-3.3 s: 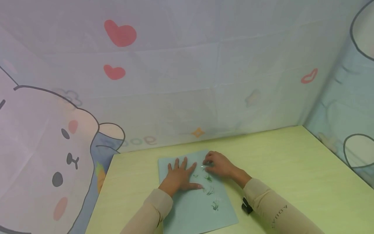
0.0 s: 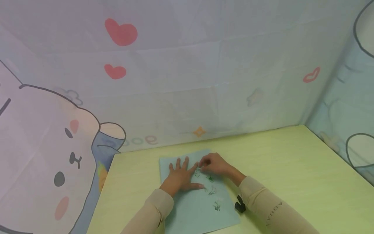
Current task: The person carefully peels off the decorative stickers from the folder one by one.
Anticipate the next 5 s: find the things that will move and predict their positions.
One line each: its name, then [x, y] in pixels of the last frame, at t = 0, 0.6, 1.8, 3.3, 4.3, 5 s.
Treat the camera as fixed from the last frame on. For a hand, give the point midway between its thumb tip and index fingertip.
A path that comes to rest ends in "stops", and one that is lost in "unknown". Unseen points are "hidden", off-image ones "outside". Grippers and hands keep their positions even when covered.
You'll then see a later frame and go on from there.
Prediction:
small white flower sticker: [200, 168] [200, 170] [221, 154] [226, 156] stops
right hand: [198, 164] [200, 165] [219, 152] [224, 154] [219, 153] [203, 162]

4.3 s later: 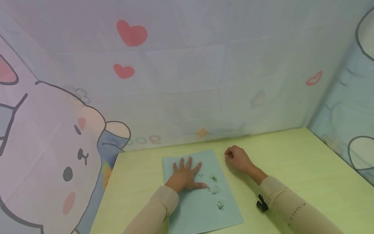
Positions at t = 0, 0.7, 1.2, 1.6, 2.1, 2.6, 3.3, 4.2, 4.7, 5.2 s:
right hand: [222, 153] [206, 162] [202, 166] [200, 169] [200, 170] [200, 170] [201, 168] stops

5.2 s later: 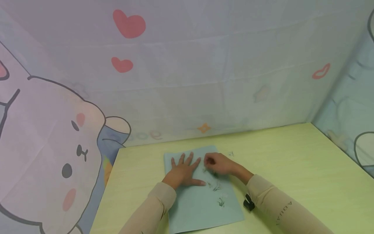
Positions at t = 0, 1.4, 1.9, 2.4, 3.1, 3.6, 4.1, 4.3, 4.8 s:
small pale flower sticker with green stem: [205, 169] [207, 168] [208, 169] [208, 168] [214, 163] [223, 158] [234, 150] [238, 152] [240, 152]
right hand: [204, 163] [205, 162] [205, 162] [205, 161] [212, 157] [218, 151] [229, 145] [234, 145] [236, 147]

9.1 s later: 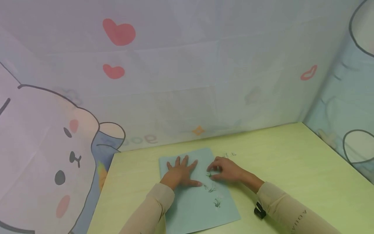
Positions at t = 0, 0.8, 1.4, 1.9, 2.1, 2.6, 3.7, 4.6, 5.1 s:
right hand: [207, 171] [207, 170] [207, 171] [208, 171] [208, 171] [209, 169] [210, 166] stops

